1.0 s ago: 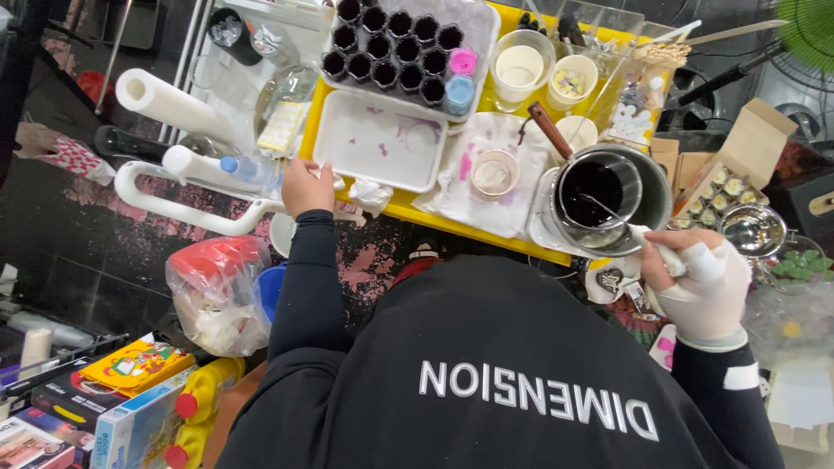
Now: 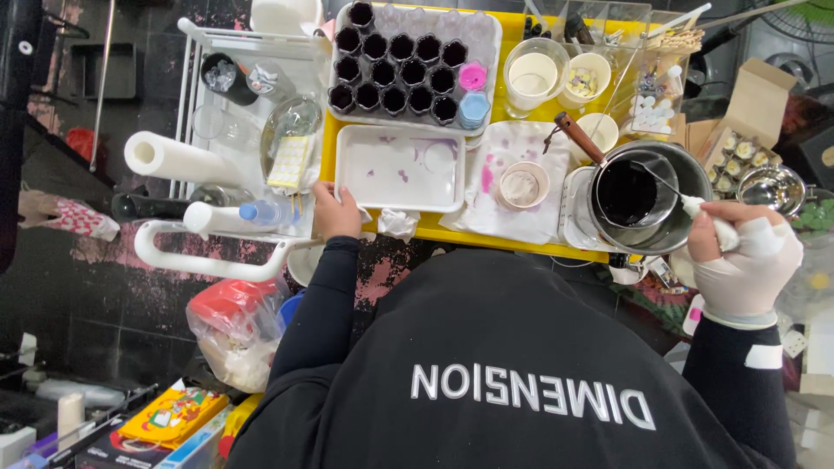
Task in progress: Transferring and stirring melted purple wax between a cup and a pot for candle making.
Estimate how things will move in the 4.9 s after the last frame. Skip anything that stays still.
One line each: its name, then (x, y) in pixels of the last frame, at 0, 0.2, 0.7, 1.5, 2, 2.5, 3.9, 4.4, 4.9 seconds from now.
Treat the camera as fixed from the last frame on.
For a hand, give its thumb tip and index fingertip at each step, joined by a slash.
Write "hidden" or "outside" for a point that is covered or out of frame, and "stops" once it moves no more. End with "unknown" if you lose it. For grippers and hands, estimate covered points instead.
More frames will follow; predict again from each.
white plastic tray with purple wax stains: (400, 168) (400, 168) (389, 162) (383, 155) (455, 191) (616, 220) (659, 193) (647, 201) (642, 222)
metal stirring spoon with white handle: (689, 203) (684, 210) (674, 227) (681, 232) (734, 240) (745, 235) (704, 261) (708, 253) (693, 222)
left hand: (343, 188)/(332, 187) (338, 184)/(331, 186) (342, 171)/(324, 161) (335, 165)/(343, 158) (350, 180)/(369, 162) (446, 179)/(461, 166) (474, 173)/(497, 163) (502, 193)/(515, 174) (526, 206)/(517, 159)
right hand: (699, 218)/(707, 220) (696, 223)/(704, 227) (687, 249)/(694, 247) (700, 248)/(722, 245) (792, 254)/(785, 255) (819, 254)/(795, 248) (715, 283)/(734, 270) (720, 278)/(738, 270) (713, 247)/(744, 229)

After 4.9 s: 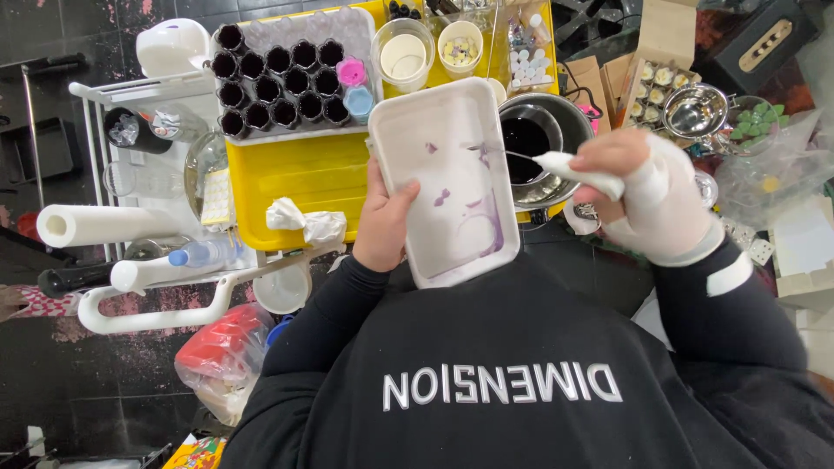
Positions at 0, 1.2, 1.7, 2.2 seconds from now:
metal stirring spoon with white handle: (547, 162) (528, 133) (538, 93) (527, 125)
right hand: (575, 180)/(588, 156) (565, 97)/(545, 102) (574, 67)/(557, 63) (573, 101)/(544, 99)

